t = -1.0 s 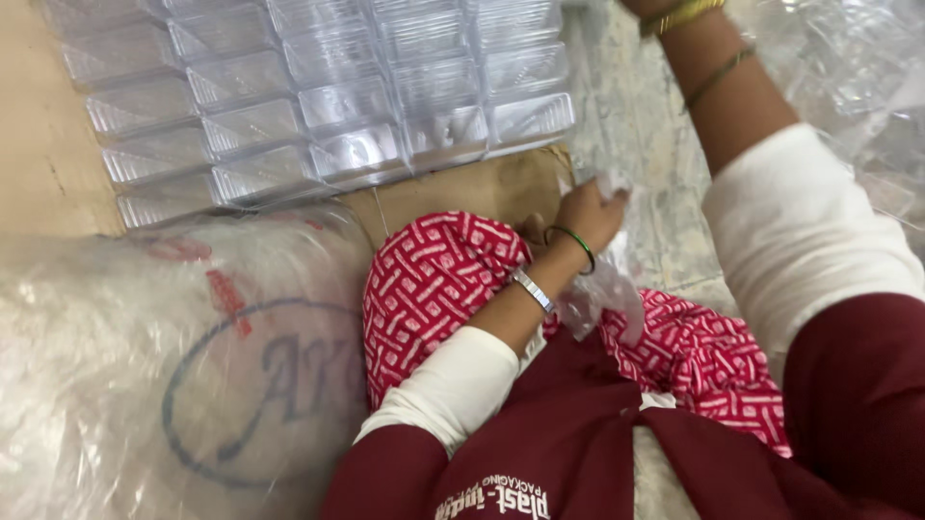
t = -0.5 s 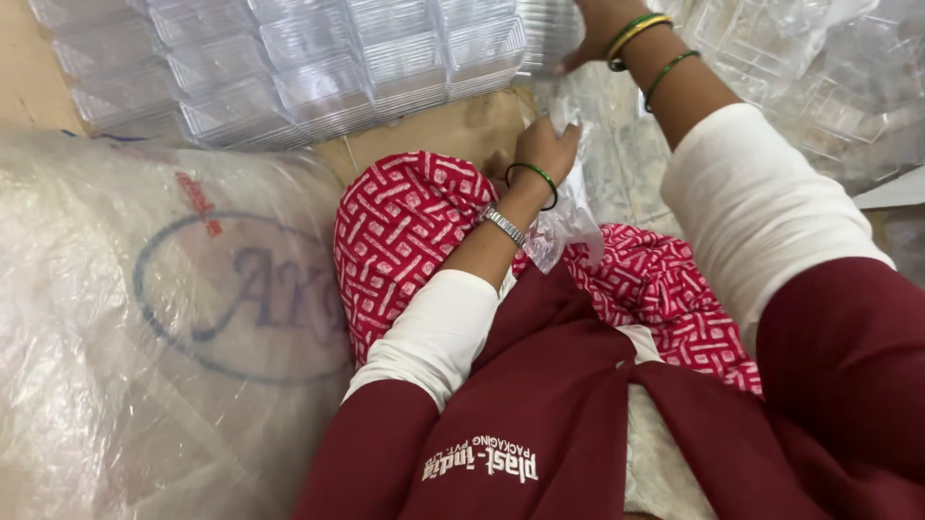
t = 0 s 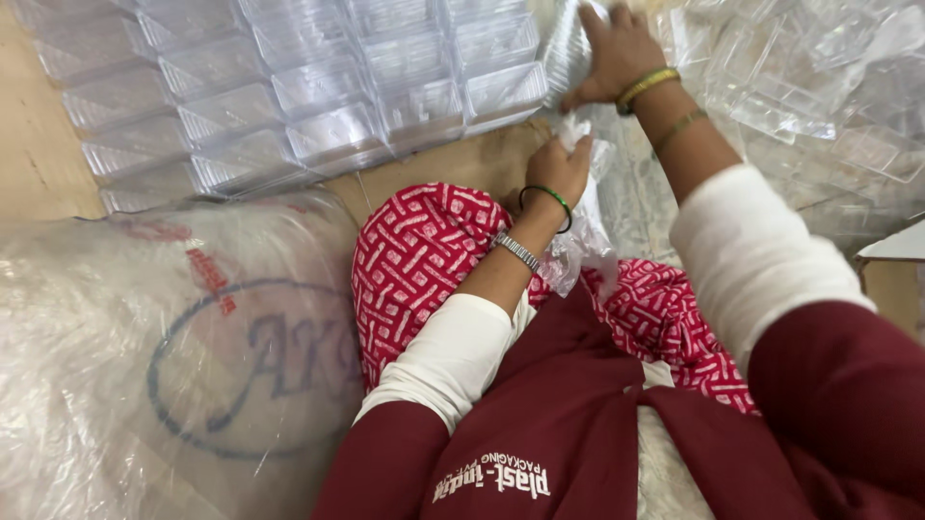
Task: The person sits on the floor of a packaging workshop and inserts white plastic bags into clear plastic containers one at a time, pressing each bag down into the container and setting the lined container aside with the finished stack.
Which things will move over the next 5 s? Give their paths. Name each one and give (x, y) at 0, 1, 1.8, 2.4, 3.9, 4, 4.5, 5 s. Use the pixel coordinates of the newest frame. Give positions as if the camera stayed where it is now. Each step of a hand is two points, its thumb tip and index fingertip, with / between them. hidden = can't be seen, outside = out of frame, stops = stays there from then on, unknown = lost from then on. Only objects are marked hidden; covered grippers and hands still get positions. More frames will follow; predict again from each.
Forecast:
bunch of white plastic bags: (581, 238) (604, 293) (613, 304) (580, 290) (572, 265) (573, 268) (577, 273) (566, 268)
stack of clear plastic containers: (569, 51) (682, 216) (682, 216) (682, 216) (644, 209) (644, 214) (654, 220) (644, 216)
single translucent plastic bag: hidden (643, 258) (642, 271) (630, 242) (620, 181) (625, 186) (628, 194) (602, 189)
left hand: (590, 136)/(575, 146) (634, 213)/(623, 204) (640, 218)/(648, 210) (610, 200)/(586, 218) (592, 169)/(576, 185) (590, 177)/(575, 174) (598, 199)/(582, 192) (578, 202)/(565, 199)
right hand: (559, 105)/outside (696, 243)/(689, 240) (701, 238)/(679, 247) (675, 194)/(684, 218) (647, 180)/(627, 169) (639, 179)/(623, 172) (660, 190)/(644, 179) (625, 194)/(622, 194)

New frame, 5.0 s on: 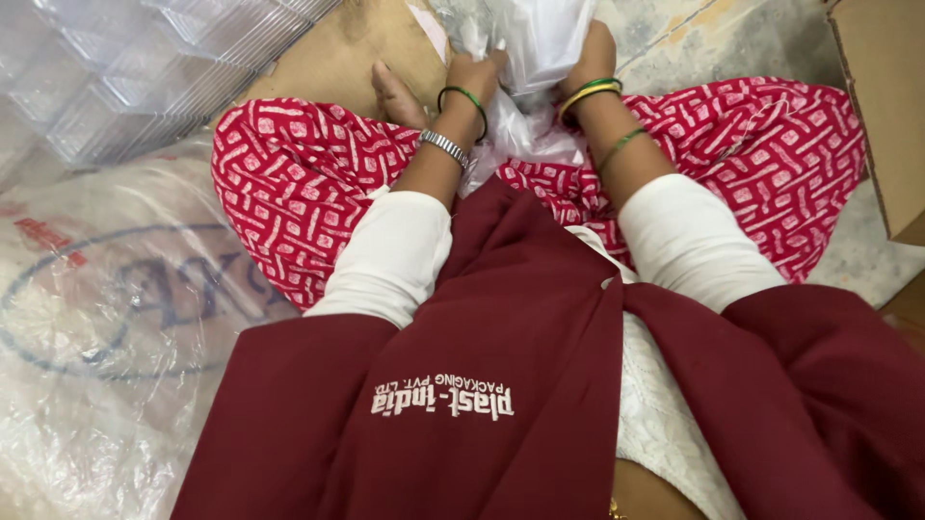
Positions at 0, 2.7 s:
bunch of white plastic bags: (520, 137) (453, 100)
left hand: (507, 55)/(498, 58) (445, 22)/(451, 10)

